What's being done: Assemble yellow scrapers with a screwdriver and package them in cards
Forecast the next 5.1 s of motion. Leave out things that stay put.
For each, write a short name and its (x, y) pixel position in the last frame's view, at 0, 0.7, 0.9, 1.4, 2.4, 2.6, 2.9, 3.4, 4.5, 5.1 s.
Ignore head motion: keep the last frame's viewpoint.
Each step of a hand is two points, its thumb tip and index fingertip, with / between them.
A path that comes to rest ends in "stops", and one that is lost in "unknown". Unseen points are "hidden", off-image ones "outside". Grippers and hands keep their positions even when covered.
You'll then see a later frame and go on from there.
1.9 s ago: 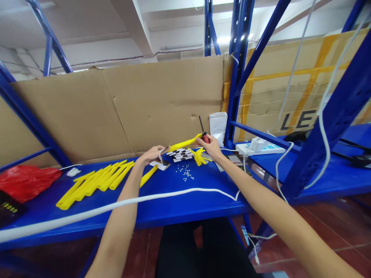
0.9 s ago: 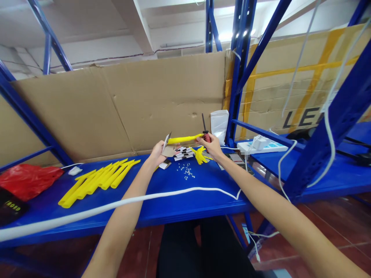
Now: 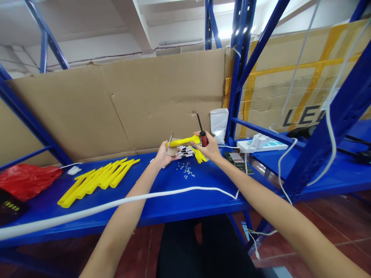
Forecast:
red-handled screwdriver: (203, 135) (211, 131) (210, 134) (210, 133) (209, 129) (209, 130) (218, 126) (229, 143) (204, 140) (214, 134)
assembled yellow scraper: (184, 141) (191, 138) (193, 140) (193, 142) (188, 153) (186, 156) (183, 153) (181, 150) (184, 176) (196, 165)
black and white packaging card: (170, 143) (179, 143) (185, 147) (191, 152) (191, 149) (191, 144) (186, 138) (185, 135) (191, 161) (197, 155)
left hand: (169, 140)/(179, 142) (179, 140)/(181, 141) (183, 146)/(185, 146) (191, 155)/(191, 148) (192, 149)/(191, 146) (193, 145)/(189, 144) (187, 141)/(184, 139) (184, 138)/(181, 136) (194, 160)/(205, 166) (194, 159)/(203, 164)
right hand: (191, 143)/(196, 136) (198, 134)/(202, 130) (199, 133)/(200, 131) unknown

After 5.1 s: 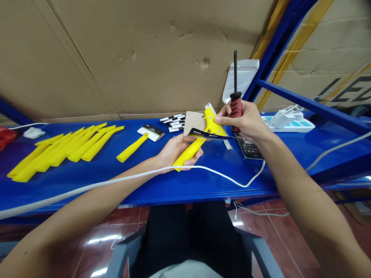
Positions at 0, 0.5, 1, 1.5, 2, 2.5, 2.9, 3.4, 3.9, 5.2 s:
red-handled screwdriver: (236, 99) (240, 96) (247, 92) (248, 92) (240, 102) (241, 105) (240, 108) (239, 109) (239, 115) (240, 111)
assembled yellow scraper: (197, 144) (196, 146) (193, 142) (194, 143) (188, 133) (183, 134) (178, 145) (175, 151) (177, 153) (152, 126)
black and white packaging card: (202, 130) (205, 126) (211, 119) (208, 122) (203, 118) (197, 116) (186, 126) (181, 122) (192, 130) (163, 97)
left hand: (196, 136)/(208, 144) (211, 136)/(206, 141) (209, 134)/(207, 132) (209, 135)/(208, 134) (201, 131)/(198, 132) (193, 126)/(190, 131) (185, 119)/(184, 134) (187, 132)/(178, 139) (189, 140)/(188, 140) (162, 99)/(162, 108)
right hand: (214, 122)/(229, 115) (215, 117)/(231, 112) (221, 112)/(238, 109) (222, 113)/(238, 109) (227, 106)/(232, 116) (230, 110)/(238, 118) (232, 114)/(240, 121) (232, 117)/(240, 122) (236, 124)/(243, 129) (236, 119)/(243, 125)

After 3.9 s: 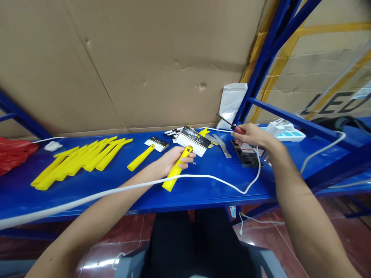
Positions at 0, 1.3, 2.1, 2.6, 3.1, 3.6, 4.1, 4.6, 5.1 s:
red-handled screwdriver: (235, 127) (236, 124) (234, 123) (233, 121) (238, 127) (264, 147) (259, 146) (256, 136) (211, 125)
assembled yellow scraper: (181, 161) (161, 138) (133, 155) stops
black and white packaging card: (194, 141) (169, 115) (146, 141) stops
yellow scraper handle: (112, 154) (112, 154) (112, 154) (115, 150) (121, 136) (167, 132) (173, 137) (173, 157) (177, 157)
left hand: (191, 150)/(191, 150) (169, 117)/(169, 123) (148, 143)/(145, 143) (119, 150)/(120, 146) (125, 137)/(124, 129) (167, 137)/(170, 123) (178, 133)/(178, 124) (184, 145)/(183, 143) (188, 147)/(189, 150)
right hand: (232, 135)/(239, 139) (232, 131)/(239, 136) (230, 129)/(238, 133) (228, 127)/(236, 131) (235, 132)/(244, 137) (253, 148)/(260, 157) (248, 148)/(255, 157) (241, 137)/(247, 148) (208, 131)/(218, 132)

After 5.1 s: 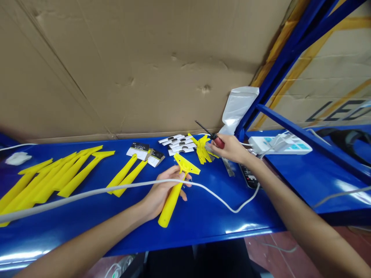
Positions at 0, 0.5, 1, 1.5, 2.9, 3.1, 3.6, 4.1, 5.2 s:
red-handled screwdriver: (214, 137) (223, 145) (229, 134) (214, 133) (206, 146) (207, 145) (198, 153) (195, 160) (192, 165)
yellow scraper handle: (175, 192) (175, 195) (172, 199) (168, 211) (171, 203) (172, 203) (171, 204) (169, 208) (168, 210)
metal scraper blade: (228, 166) (229, 168) (220, 157) (204, 161) (190, 164) (196, 159) (191, 166) (189, 173) (185, 178)
left hand: (189, 174)/(189, 175) (185, 176)/(185, 173) (183, 174)/(184, 173) (189, 179)/(188, 182) (187, 178)/(185, 186) (186, 179)/(185, 188) (188, 178)/(186, 187) (191, 182)/(187, 191) (191, 181)/(184, 193)
right hand: (210, 144)/(222, 146) (220, 162)/(228, 154) (216, 151)/(226, 145) (194, 154)/(208, 146) (188, 166)/(199, 158) (192, 159)/(202, 156) (189, 165)/(187, 160) (185, 177)/(184, 167) (186, 181)/(180, 172)

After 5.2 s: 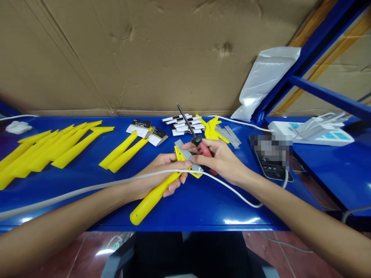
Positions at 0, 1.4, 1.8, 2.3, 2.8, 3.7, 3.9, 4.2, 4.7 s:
red-handled screwdriver: (198, 142) (224, 121) (218, 125) (219, 122) (227, 115) (220, 125) (217, 126) (213, 129) (206, 137)
yellow scraper handle: (162, 188) (157, 178) (157, 179) (157, 180) (161, 180) (162, 177) (162, 176) (164, 176) (165, 182)
metal scraper blade: (188, 157) (178, 140) (179, 144) (182, 146) (186, 147) (183, 143) (182, 143) (187, 148) (195, 155)
small yellow clamp plate: hidden (212, 133) (210, 131) (209, 130) (210, 124) (193, 135) (191, 135) (185, 137) (186, 146)
left hand: (195, 161)/(186, 174) (182, 142)/(174, 159) (183, 144)/(177, 154) (185, 146)/(178, 156) (191, 146)/(183, 158) (185, 140)/(182, 155) (185, 142)/(182, 154) (187, 145)/(185, 156) (194, 154)/(189, 159)
right hand: (189, 160)/(183, 150) (212, 132)/(224, 130) (213, 136)/(218, 134) (221, 129)/(221, 128) (211, 120)/(213, 117) (198, 135)/(204, 134) (196, 137)/(200, 132) (192, 140)/(198, 145) (189, 147)/(195, 148)

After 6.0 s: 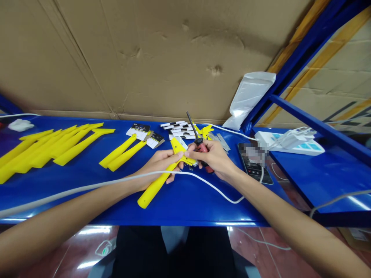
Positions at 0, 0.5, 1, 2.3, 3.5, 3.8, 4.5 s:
red-handled screwdriver: (199, 142) (202, 140) (200, 141) (201, 143) (201, 142) (205, 138) (200, 153)
yellow scraper handle: (162, 178) (162, 180) (163, 180) (163, 174) (163, 174) (161, 167) (162, 162)
metal scraper blade: (183, 144) (192, 154) (190, 153) (191, 151) (192, 151) (186, 141) (179, 135)
small yellow clamp plate: (182, 153) (184, 155) (184, 154) (186, 152) (186, 152) (181, 143) (175, 138)
left hand: (186, 152)/(183, 162) (188, 155)/(183, 167) (187, 156)/(184, 165) (188, 154)/(186, 166) (187, 153)/(182, 165) (182, 146)/(178, 156) (178, 141)/(173, 150)
right hand: (183, 154)/(189, 153) (184, 151)/(190, 147) (184, 152)/(188, 149) (187, 151)/(189, 151) (187, 152)/(188, 150) (190, 139)/(198, 148) (190, 170)/(197, 163)

